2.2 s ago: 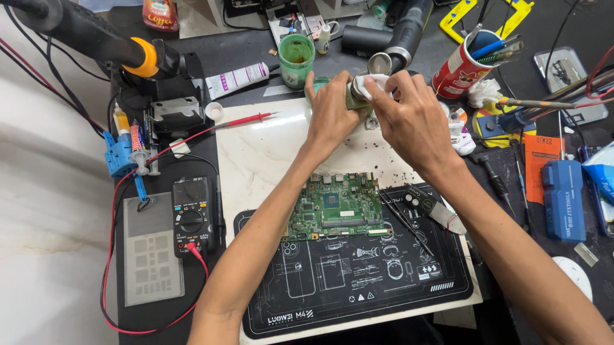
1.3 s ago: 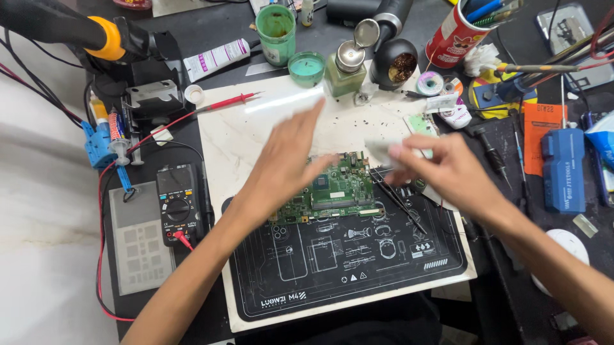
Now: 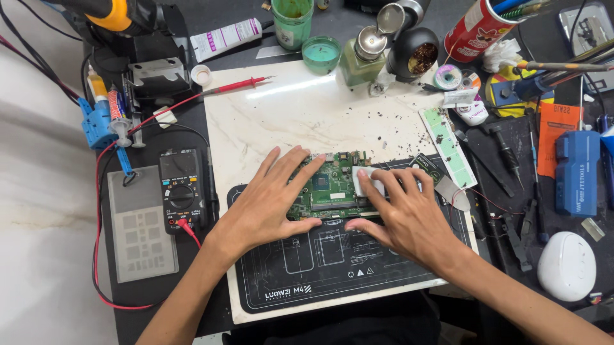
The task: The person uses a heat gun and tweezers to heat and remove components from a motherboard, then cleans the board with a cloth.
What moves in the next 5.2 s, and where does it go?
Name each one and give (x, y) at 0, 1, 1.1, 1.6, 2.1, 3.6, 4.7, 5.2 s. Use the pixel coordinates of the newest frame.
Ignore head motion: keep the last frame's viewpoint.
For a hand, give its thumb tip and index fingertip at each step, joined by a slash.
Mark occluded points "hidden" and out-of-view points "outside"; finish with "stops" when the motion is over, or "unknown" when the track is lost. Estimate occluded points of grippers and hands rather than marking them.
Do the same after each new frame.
right hand: (349, 229)/(363, 174) (352, 209)/(361, 176) (359, 198)/(359, 175) (375, 196)/(369, 169) (355, 204)/(362, 183) (354, 216)/(362, 173) (392, 213)/(383, 185) (380, 223)/(375, 191)

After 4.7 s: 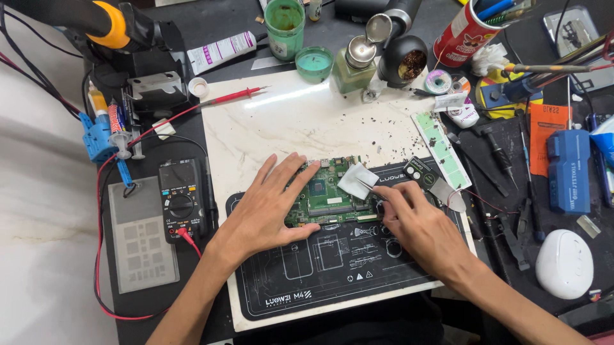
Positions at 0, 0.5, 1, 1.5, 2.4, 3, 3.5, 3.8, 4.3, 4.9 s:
white cleaning cloth: (357, 180) (358, 180) (376, 176) (365, 182) (363, 178) (363, 178) (363, 178) (363, 178) (363, 178) (357, 179)
black tweezers: (374, 190) (372, 195) (404, 192) (388, 187) (415, 198) stops
wooden-handled brush: hidden hidden hidden hidden hidden hidden (552, 1) (559, 39) (415, 163) (387, 170)
right hand: (388, 215)/(379, 188) (378, 225)/(372, 194) (399, 209)/(399, 188) (392, 206)/(388, 186) (484, 20)/outside (535, 14)/outside (612, 53)/(600, 41) (605, 58)/(578, 69) (388, 171)/(375, 159) (369, 182)/(374, 173)

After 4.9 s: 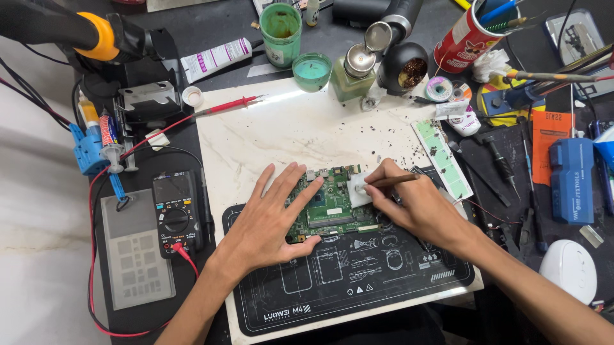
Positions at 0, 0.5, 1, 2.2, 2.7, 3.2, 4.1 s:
wooden-handled brush: (389, 181) (390, 185) (390, 194) (386, 180) (393, 192) (390, 195) (394, 184)
right hand: (370, 193)/(375, 184) (367, 193)/(371, 188) (368, 202)/(372, 194) (366, 192)/(369, 184) (369, 199)/(373, 194) (368, 206)/(372, 195) (369, 195)/(372, 187)

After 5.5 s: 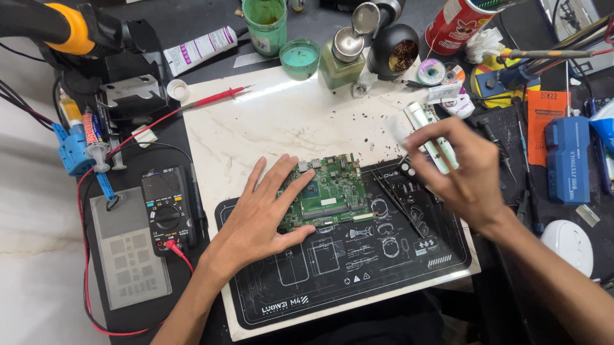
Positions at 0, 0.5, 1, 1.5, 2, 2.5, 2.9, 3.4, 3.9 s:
white cleaning cloth: (398, 130) (384, 148) (338, 169) (381, 150) (357, 172) (360, 164) stops
wooden-handled brush: (443, 158) (434, 159) (352, 173) (410, 161) (385, 188) (364, 193) (354, 184) (354, 179) (375, 185)
right hand: (412, 147)/(417, 136) (401, 159)/(408, 147) (356, 199)/(349, 184) (393, 165)/(397, 153) (362, 193)/(359, 178) (358, 204)/(356, 193) (355, 202)/(352, 188) (355, 198)/(352, 182) (358, 194)/(353, 178)

